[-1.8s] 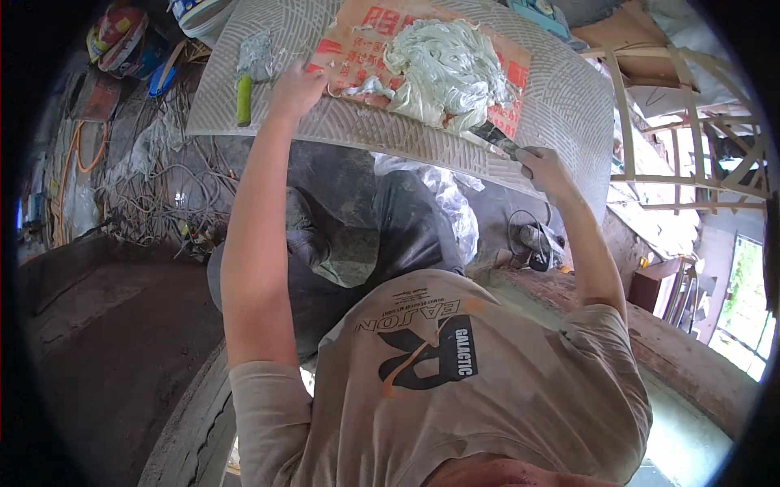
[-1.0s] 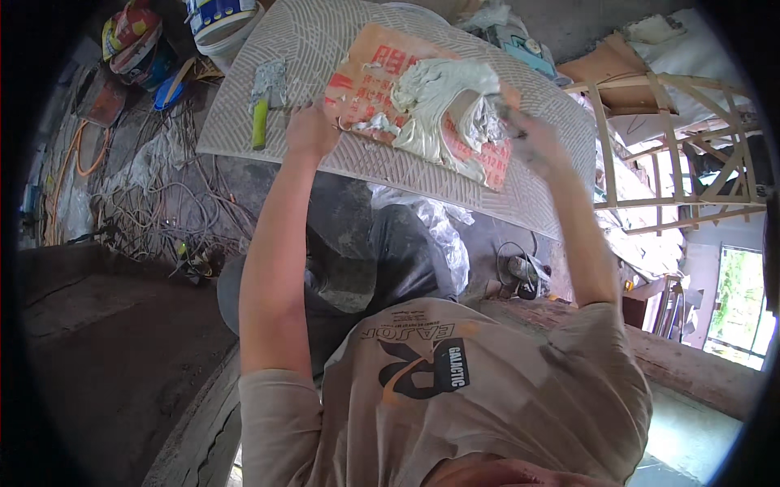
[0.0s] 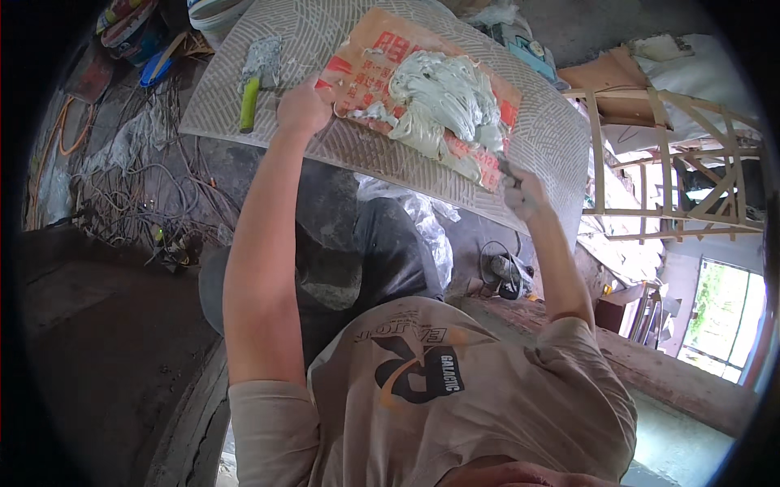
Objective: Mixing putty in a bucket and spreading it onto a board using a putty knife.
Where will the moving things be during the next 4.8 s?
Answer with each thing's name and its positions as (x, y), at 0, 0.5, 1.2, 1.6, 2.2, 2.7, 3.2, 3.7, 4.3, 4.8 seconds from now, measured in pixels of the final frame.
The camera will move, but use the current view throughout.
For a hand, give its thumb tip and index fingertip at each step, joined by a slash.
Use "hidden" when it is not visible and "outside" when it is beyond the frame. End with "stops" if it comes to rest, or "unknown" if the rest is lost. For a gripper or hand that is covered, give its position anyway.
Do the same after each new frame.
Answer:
dark-handled putty knife: (501, 161) (501, 84) (515, 148) (526, 178) (454, 153) (500, 80) (483, 97) (456, 146) (534, 63) (475, 80)
mound of off-white putty: (444, 101) (447, 89) (447, 93) (442, 93) (435, 94) (441, 92) (432, 90) (431, 92) (445, 74) (427, 85)
right hand: (511, 165)/(502, 169) (504, 91)/(506, 97) (522, 153)/(523, 160) (541, 180)/(537, 189) (459, 156)/(459, 167) (510, 74)/(505, 85) (494, 102)/(495, 98) (461, 153)/(458, 161) (541, 76)/(530, 71) (488, 91)/(492, 88)

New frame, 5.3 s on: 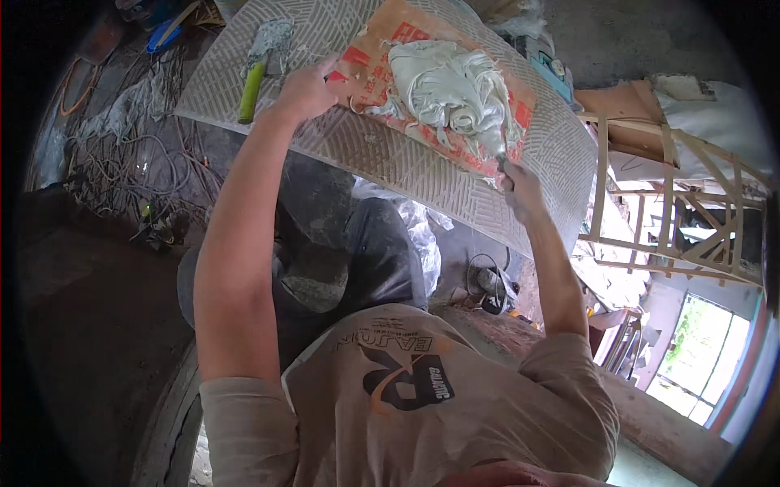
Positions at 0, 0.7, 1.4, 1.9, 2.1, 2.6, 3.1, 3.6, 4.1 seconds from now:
dark-handled putty knife: (501, 158) (552, 81) (514, 170) (436, 90) (464, 84) (509, 84) (495, 181) (416, 120) (497, 144)
mound of off-white putty: (452, 93) (461, 77) (450, 88) (469, 78) (443, 66) (454, 78) (450, 87) (441, 83) (448, 87)
left hand: (332, 94)/(333, 55) (334, 96)/(337, 59) (344, 85)/(328, 59) (362, 80)/(348, 50) (342, 87)/(330, 56) (362, 85)/(340, 56) (349, 79)/(337, 56) (342, 61)/(338, 64) (328, 34)/(329, 56)
right hand: (505, 165)/(498, 170) (559, 91)/(552, 89) (515, 175)/(512, 177) (442, 94)/(440, 99) (463, 78)/(458, 78) (517, 98)/(524, 84) (510, 184)/(505, 189) (418, 125)/(425, 143) (505, 142)/(497, 151)

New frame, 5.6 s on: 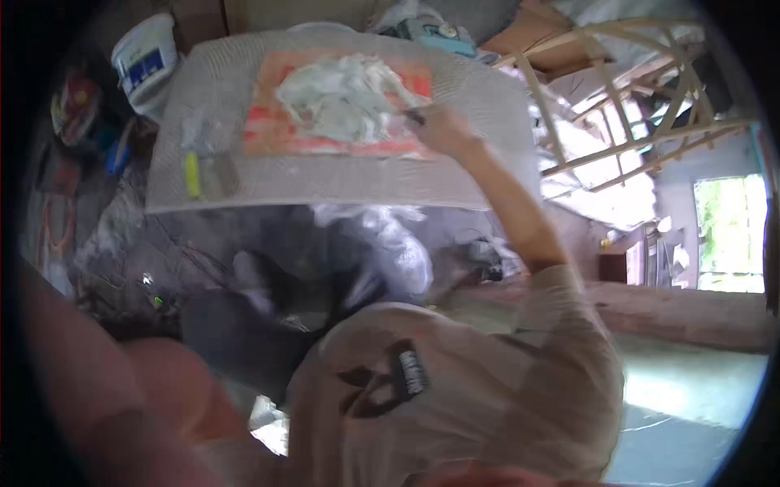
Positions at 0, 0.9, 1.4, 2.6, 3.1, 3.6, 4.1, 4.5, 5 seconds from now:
dark-handled putty knife: (412, 116) (416, 124) (461, 166) (424, 186) (393, 116) (388, 133) (448, 176) (421, 118) (374, 86)
mound of off-white putty: (341, 99) (343, 118) (338, 119) (363, 141) (335, 107) (335, 113) (352, 170) (343, 152) (326, 103)
left hand: (209, 109)/(210, 41) (280, 260)/(227, 153) (298, 268)/(287, 239) (412, 267)/(407, 259) (396, 306)/(394, 298) (312, 324)/(304, 315) (323, 306)/(313, 302) (348, 303)/(336, 301) (347, 294)/(336, 300)
right hand: (408, 140)/(417, 135) (418, 127)/(433, 130) (470, 160)/(483, 173) (430, 178)/(427, 196) (395, 112)/(393, 129) (391, 130)/(400, 139) (457, 178)/(450, 190) (430, 113)/(435, 124) (387, 83)/(387, 89)

